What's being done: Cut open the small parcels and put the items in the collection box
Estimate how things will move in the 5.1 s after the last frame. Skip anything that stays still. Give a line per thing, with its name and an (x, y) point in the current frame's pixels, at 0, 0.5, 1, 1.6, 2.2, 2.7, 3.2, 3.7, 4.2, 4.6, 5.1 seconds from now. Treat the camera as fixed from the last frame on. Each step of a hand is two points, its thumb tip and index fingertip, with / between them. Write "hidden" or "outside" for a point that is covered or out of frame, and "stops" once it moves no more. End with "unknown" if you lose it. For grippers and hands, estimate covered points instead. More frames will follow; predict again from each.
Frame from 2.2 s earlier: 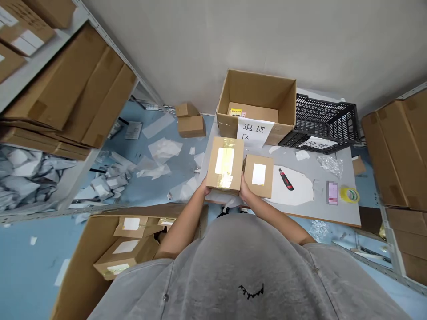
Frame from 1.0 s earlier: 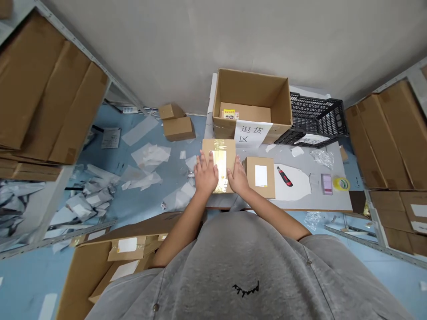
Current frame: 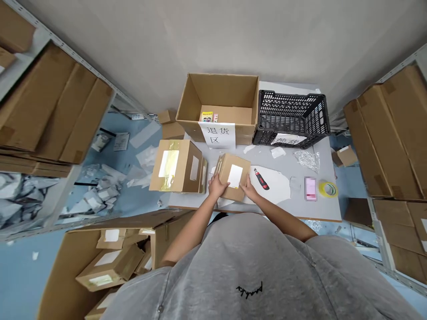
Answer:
red and black utility knife: (261, 180) (260, 179) (247, 176) (226, 172) (228, 171) (257, 173) (268, 188) (264, 182) (262, 177) (257, 179) (254, 179)
left hand: (228, 183)/(219, 172) (229, 183)/(235, 171) (227, 184)/(230, 173) (218, 173)/(214, 168) (219, 174)/(215, 169) (218, 174)/(214, 169) (221, 174)/(210, 166) (227, 184)/(212, 165) (229, 175)/(223, 162) (249, 169)/(250, 159) (251, 168)/(251, 159)
right hand: (238, 182)/(246, 172) (261, 183)/(262, 177) unknown

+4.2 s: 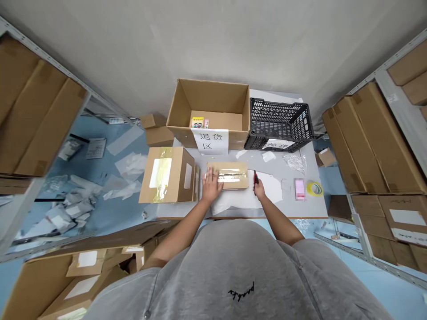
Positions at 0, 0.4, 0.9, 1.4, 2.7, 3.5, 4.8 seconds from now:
red and black utility knife: (256, 181) (252, 183) (249, 183) (247, 184) (248, 187) (251, 167) (256, 190)
left hand: (224, 181)/(218, 169) (244, 174)/(244, 164) (245, 173)/(245, 164) (245, 173)/(245, 165) (245, 174)/(244, 165) (249, 182)/(245, 177) (247, 179)/(246, 179)
right hand: (253, 181)/(253, 180) (251, 177)/(251, 181) (248, 177)/(247, 183) (246, 179)/(246, 183) (248, 180)/(246, 184) (244, 172)/(250, 171) (255, 188)/(253, 189)

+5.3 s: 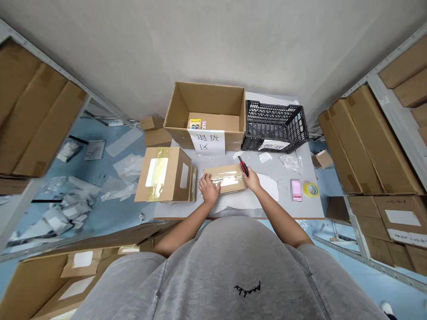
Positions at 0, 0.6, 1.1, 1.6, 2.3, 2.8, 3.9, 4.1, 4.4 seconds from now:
small cardboard parcel with white label: (224, 180) (221, 185) (221, 186) (220, 186) (219, 188) (218, 189) (218, 184) stops
red and black utility knife: (244, 167) (236, 173) (234, 170) (234, 172) (229, 176) (227, 177) (241, 163) stops
left hand: (218, 181)/(211, 174) (217, 175)/(203, 169) (223, 171)/(217, 161) (222, 174)/(220, 162) (221, 170)/(220, 162) (222, 170)/(220, 162) (233, 181)/(233, 165) (235, 181)/(235, 171) (235, 181)/(234, 176)
right hand: (242, 173)/(242, 170) (233, 178)/(236, 177) (230, 166)/(233, 170) (232, 167)/(233, 170) (227, 172)/(226, 175) (225, 172)/(224, 176) (234, 170)/(240, 167) stops

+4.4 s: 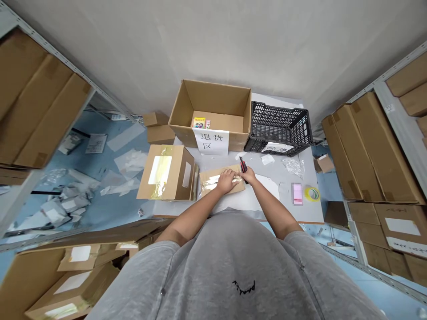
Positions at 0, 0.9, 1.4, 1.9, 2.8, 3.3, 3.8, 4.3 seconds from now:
small cardboard parcel with white label: (222, 181) (220, 180) (221, 181) (221, 182) (222, 180) (222, 180) (229, 190) (229, 189)
red and black utility knife: (244, 167) (248, 185) (248, 187) (255, 185) (253, 184) (254, 188) stops
left hand: (238, 182)/(236, 177) (239, 181)/(237, 179) (239, 181)/(237, 179) (234, 191)/(233, 178) (217, 196)/(209, 179) (217, 194)/(207, 179) (219, 177)/(211, 175) (214, 185)/(211, 181)
right hand: (236, 173)/(241, 171) (247, 182)/(246, 182) (246, 187)/(244, 186) (251, 183)/(252, 182) (252, 194)/(255, 183) (238, 191)/(241, 173) unknown

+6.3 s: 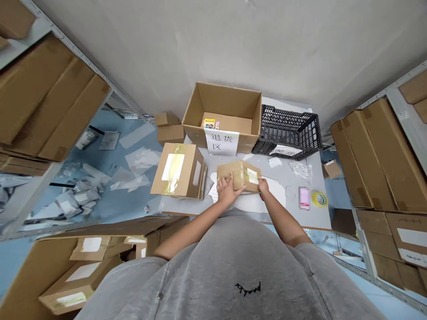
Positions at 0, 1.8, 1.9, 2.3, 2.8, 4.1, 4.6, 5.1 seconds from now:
small cardboard parcel with white label: (239, 177) (226, 178) (226, 178) (227, 177) (234, 176) (243, 181) stops
red and black utility knife: (264, 190) (264, 190) (264, 190) (264, 190) (264, 190) (266, 186) (246, 177) (235, 179)
left hand: (243, 186)/(229, 173) (210, 179)/(211, 180) unknown

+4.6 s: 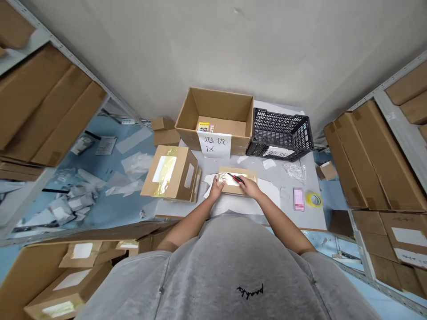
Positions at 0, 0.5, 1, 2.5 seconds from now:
red and black utility knife: (237, 179) (226, 181) (230, 181) (229, 179)

